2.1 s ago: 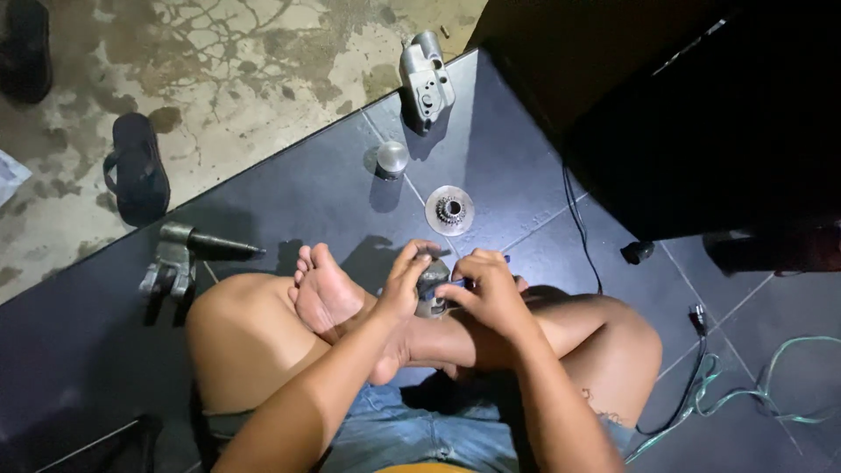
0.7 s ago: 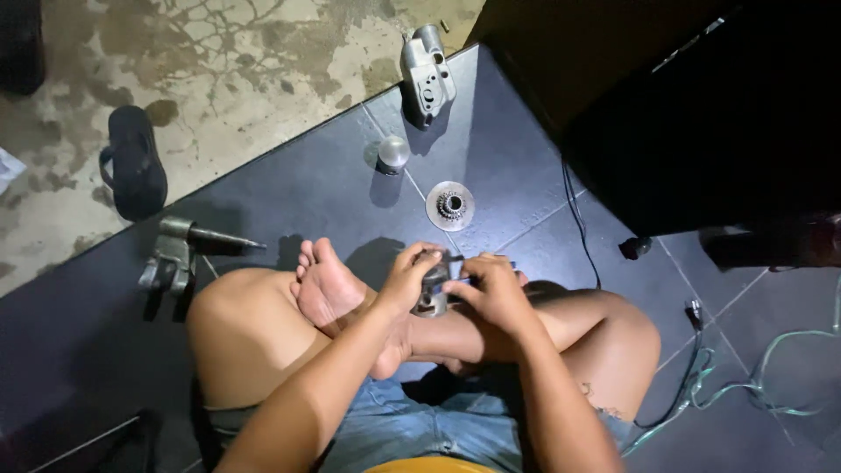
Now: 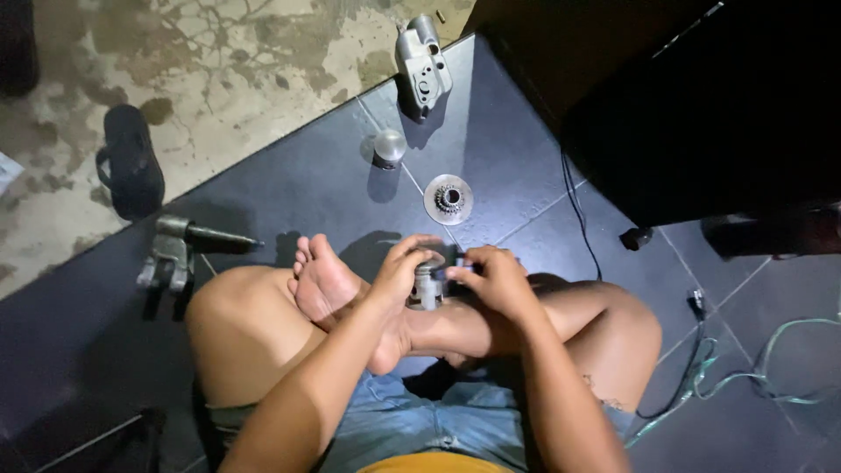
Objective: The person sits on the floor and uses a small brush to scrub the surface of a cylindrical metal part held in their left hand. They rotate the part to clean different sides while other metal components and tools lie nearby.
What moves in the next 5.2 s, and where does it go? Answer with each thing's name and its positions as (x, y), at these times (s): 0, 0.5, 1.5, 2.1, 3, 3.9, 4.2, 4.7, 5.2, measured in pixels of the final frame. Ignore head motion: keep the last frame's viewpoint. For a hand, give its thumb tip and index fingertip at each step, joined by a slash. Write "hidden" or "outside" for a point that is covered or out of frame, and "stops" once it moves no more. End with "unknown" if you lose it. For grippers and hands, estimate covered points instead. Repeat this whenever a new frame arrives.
right hand: (448, 274)/(467, 270) (434, 288)/(452, 271) (448, 285)/(468, 274) (445, 285)/(465, 270) (453, 279)/(472, 270) (451, 282)/(472, 277) (452, 285)/(471, 277) (445, 287)/(467, 275) (455, 281)/(475, 277)

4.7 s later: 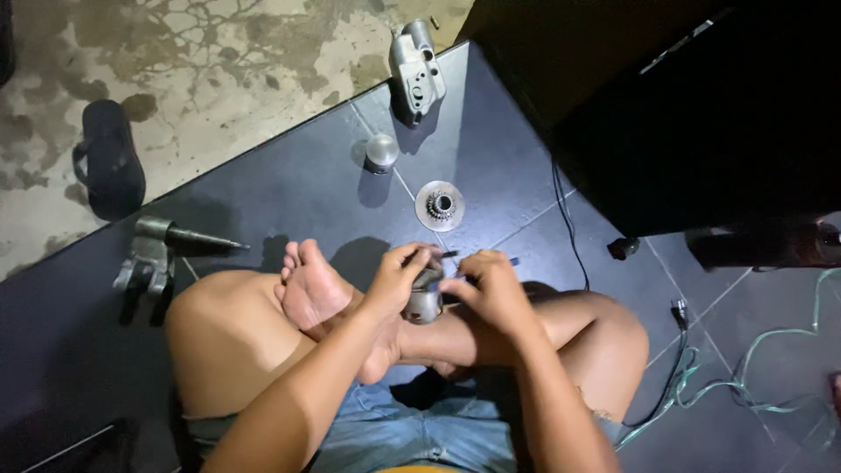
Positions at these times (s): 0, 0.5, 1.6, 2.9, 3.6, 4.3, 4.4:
left hand: (430, 253)/(440, 253) (437, 257)/(441, 254) (422, 254)/(445, 250) (443, 271)/(452, 257) stops
right hand: (440, 289)/(462, 277) (450, 283)/(470, 279) (453, 282)/(475, 279) (458, 284)/(478, 282) (455, 284)/(464, 276) (452, 289)/(470, 285) (455, 289)/(476, 286)

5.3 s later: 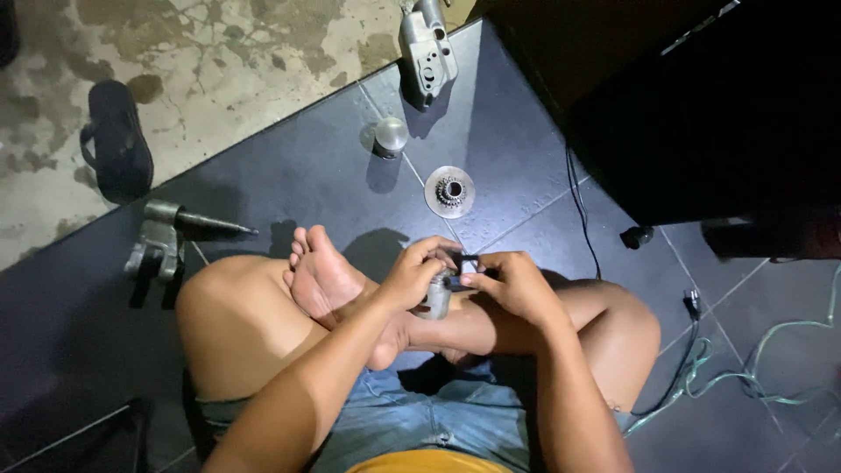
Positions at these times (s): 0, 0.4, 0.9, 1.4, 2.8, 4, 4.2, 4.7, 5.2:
left hand: (442, 262)/(458, 250) (443, 263)/(461, 252) (436, 254)/(455, 248) (438, 251)/(453, 246) (439, 261)/(459, 245) (433, 273)/(456, 243) stops

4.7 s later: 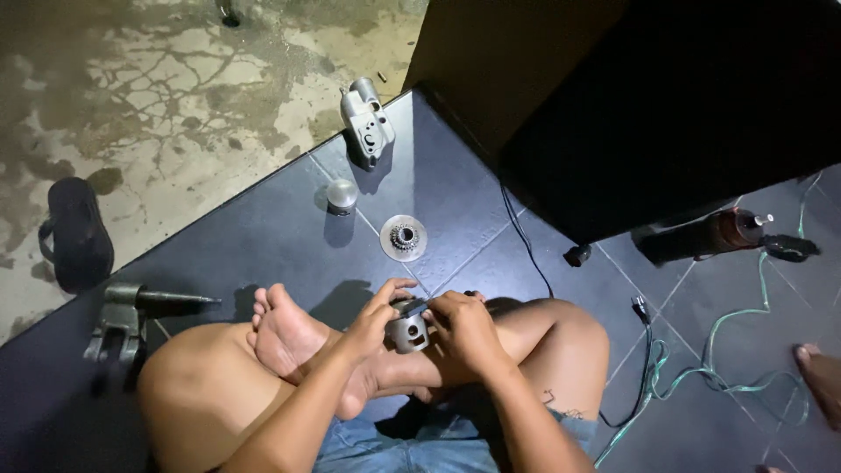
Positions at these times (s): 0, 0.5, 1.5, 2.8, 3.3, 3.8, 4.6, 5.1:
cylindrical metal piston: (409, 327) (406, 329) (403, 325) (385, 291) stops
left hand: (394, 313)/(414, 286) (394, 314)/(416, 292) (396, 316)/(415, 297) (377, 276)/(381, 265) (375, 276)/(380, 265) (374, 277)/(377, 266) (395, 288)/(384, 273) (395, 285)/(378, 269)

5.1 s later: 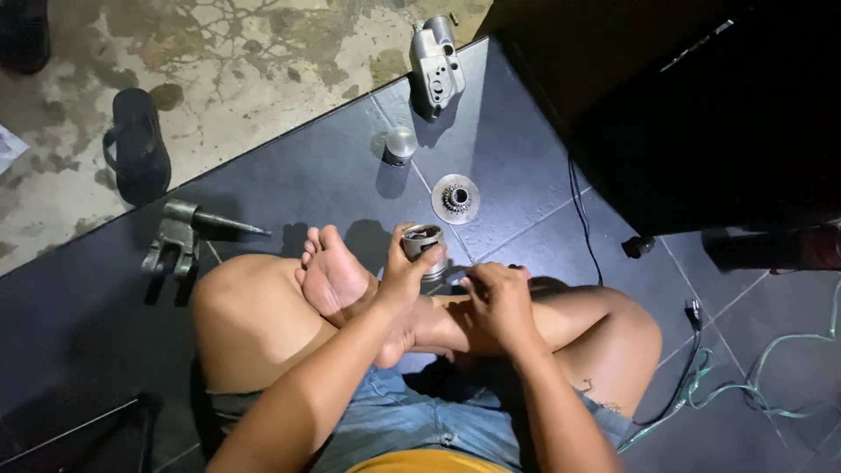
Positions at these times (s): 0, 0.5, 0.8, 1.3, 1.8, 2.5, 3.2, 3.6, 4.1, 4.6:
left hand: (439, 250)/(423, 230) (439, 250)/(425, 227) (431, 244)/(429, 223) (435, 245)/(428, 225) (438, 245)/(427, 224) (435, 245)/(428, 226) (433, 243)/(424, 226) (432, 241)/(425, 226) (430, 237)/(423, 223) (417, 230)/(426, 226)
right hand: (464, 282)/(472, 282) (458, 286)/(469, 285) (463, 283)/(471, 284) (466, 286)/(472, 282) (454, 287)/(466, 287) (458, 286)/(468, 282) (463, 277)/(472, 275) (457, 282)/(465, 277) (457, 280)/(458, 278) (454, 278)/(453, 281)

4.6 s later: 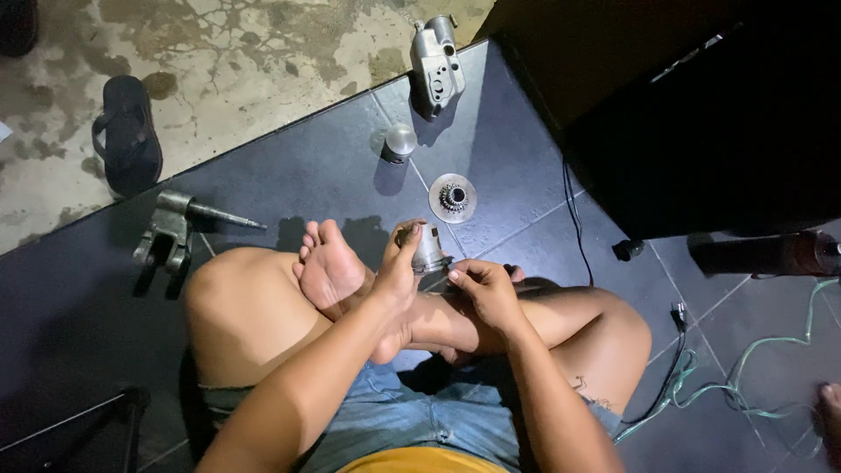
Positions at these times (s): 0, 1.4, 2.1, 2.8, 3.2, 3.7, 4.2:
left hand: (415, 228)/(424, 224) (421, 233)/(416, 217) stops
right hand: (451, 275)/(449, 278) (451, 276)/(452, 278) (456, 278)/(461, 274) (460, 275)/(467, 273) (449, 287)/(456, 281) (457, 278)/(465, 277) (460, 275)/(469, 272)

